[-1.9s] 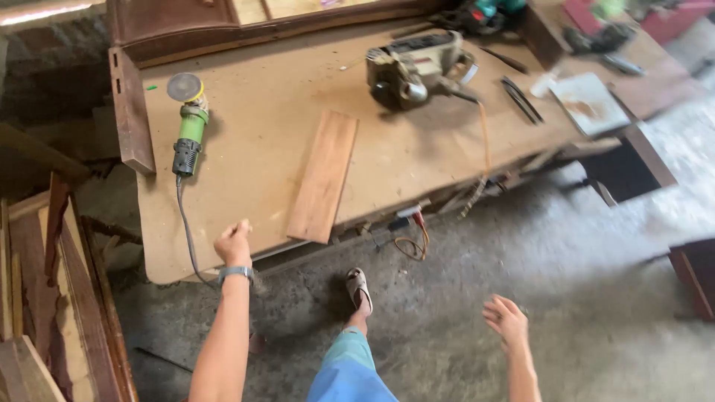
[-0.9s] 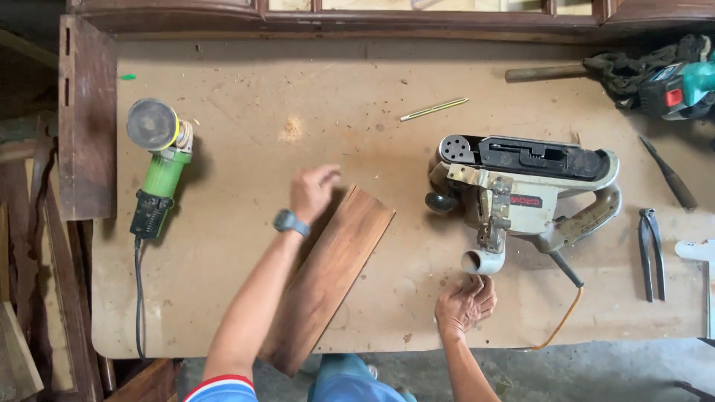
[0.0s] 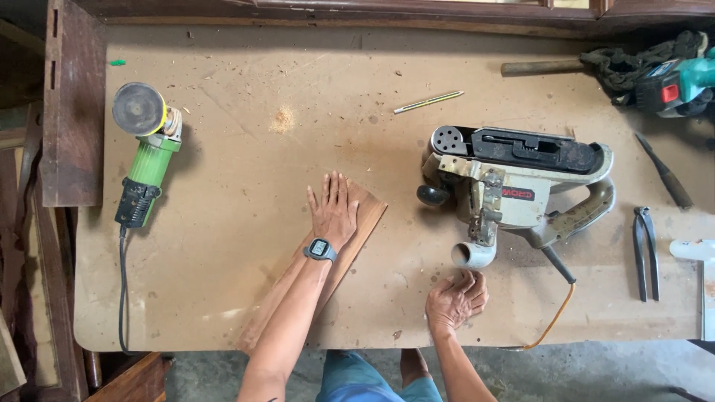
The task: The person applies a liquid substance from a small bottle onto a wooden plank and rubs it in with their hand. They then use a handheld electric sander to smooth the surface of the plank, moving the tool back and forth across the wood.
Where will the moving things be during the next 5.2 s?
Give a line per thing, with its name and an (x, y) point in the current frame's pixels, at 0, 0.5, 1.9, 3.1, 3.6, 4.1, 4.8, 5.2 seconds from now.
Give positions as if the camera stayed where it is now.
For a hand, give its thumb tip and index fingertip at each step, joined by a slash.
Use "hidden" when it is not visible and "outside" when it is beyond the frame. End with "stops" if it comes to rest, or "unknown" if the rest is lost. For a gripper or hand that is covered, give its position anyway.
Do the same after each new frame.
small white glue bottle: (690, 250) (690, 250) (687, 248) hidden (383, 287) (363, 223) (367, 210) (366, 209)
left hand: (356, 200)/(342, 175) (349, 196)/(337, 173) (363, 209)/(337, 185) (368, 195)/(348, 167) (340, 216)/(327, 187) (346, 221)/(333, 191) (366, 233)/(334, 188) (370, 234)/(335, 188)
right hand: (450, 280)/(463, 274) (433, 281)/(454, 270) (686, 235)/(684, 238) unknown

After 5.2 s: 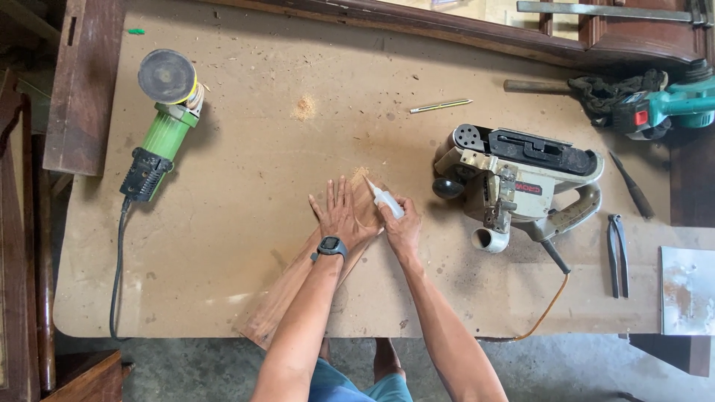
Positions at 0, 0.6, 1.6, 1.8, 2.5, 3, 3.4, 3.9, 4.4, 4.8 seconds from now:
left hand: (381, 228)/(349, 182) (381, 230)/(349, 183) (381, 225)/(354, 173) (382, 225)/(354, 173) (384, 225)/(355, 174) (383, 225)/(355, 173) (382, 226)/(355, 173) (379, 224)/(353, 174) (364, 215)/(352, 175) (363, 216)/(352, 179)
right hand: (380, 203)/(391, 200) (379, 200)/(391, 197) (383, 196)/(394, 195) (382, 196)/(393, 195) (381, 192)/(393, 192) (381, 190)/(393, 191) (384, 187)/(395, 188) (380, 193)/(391, 194) (377, 197)/(388, 198) (376, 199)/(386, 200)

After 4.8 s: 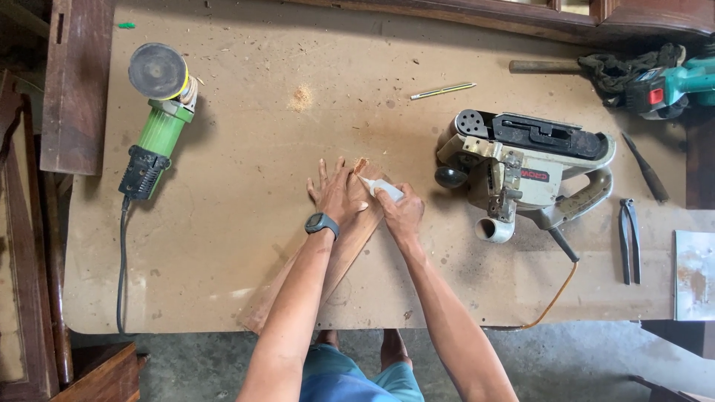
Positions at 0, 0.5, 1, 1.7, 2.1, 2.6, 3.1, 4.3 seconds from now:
small white glue bottle: (383, 190) (380, 196) (377, 200) (401, 171) (408, 130) (403, 128) stops
right hand: (379, 191)/(389, 192) (374, 198)/(385, 200) (371, 202)/(382, 202) (398, 176)/(405, 171) (393, 133)/(413, 125) (309, 119)/(315, 95) (349, 128)/(354, 133) (357, 176)/(357, 173)

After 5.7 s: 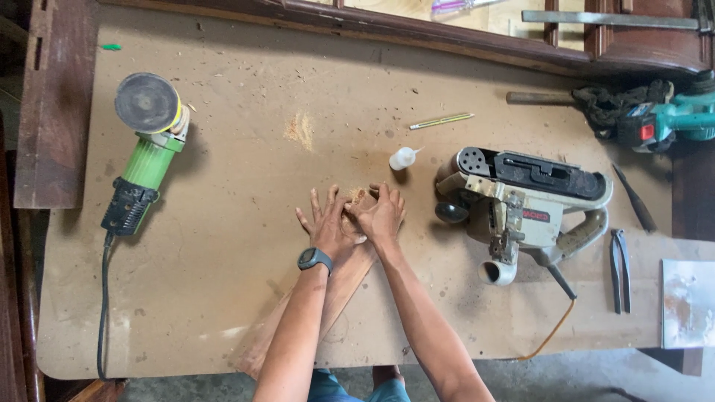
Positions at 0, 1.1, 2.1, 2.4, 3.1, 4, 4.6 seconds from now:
wooden plank: (333, 285) (333, 285) (333, 285) (333, 285) (333, 285) (311, 306) (341, 381)
left hand: (361, 240)/(351, 202) (365, 241)/(353, 202) (364, 239)/(351, 203) (364, 240)/(351, 202) (367, 239)/(355, 203) (386, 269)/(367, 222) (379, 356)/(369, 276)
right hand: (348, 210)/(368, 187) (378, 174)/(379, 179) (382, 195)/(379, 183) (379, 227)/(382, 211) (385, 232)/(358, 187) (386, 241)/(365, 203) (414, 360)/(404, 256)

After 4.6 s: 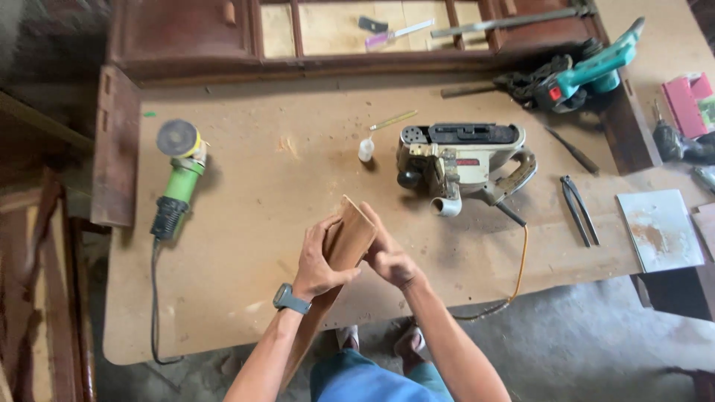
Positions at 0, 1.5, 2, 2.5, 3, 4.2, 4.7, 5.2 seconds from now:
wooden plank: (326, 285) (308, 266) (342, 268) (350, 235) stops
left hand: (359, 277)/(340, 219) (205, 196)/(228, 156) (219, 243)/(226, 236) (278, 183)/(276, 170) (291, 156)/(287, 158) (298, 186)/(290, 186) (305, 196)/(292, 177) (309, 202)/(301, 187)
right hand: (376, 260)/(364, 202) (323, 340)/(351, 267) (359, 318)/(366, 255) (369, 281)/(369, 228) (370, 283)/(370, 232) (364, 282)/(369, 237) stops

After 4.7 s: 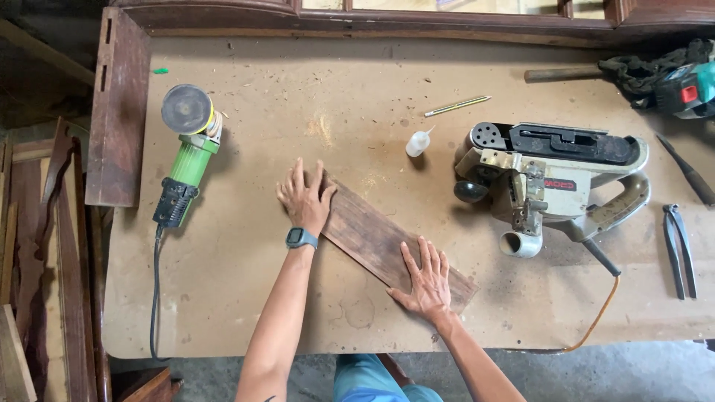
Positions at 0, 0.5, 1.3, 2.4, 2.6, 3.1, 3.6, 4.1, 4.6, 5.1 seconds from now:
left hand: (334, 187)/(321, 163) (338, 195)/(330, 175) (336, 194)/(318, 172) (343, 198)/(338, 176) (347, 201)/(334, 178) (349, 203)/(349, 184) (326, 127)/(324, 130) (345, 190)/(334, 192) (353, 196)/(300, 161) (343, 190)/(295, 163)

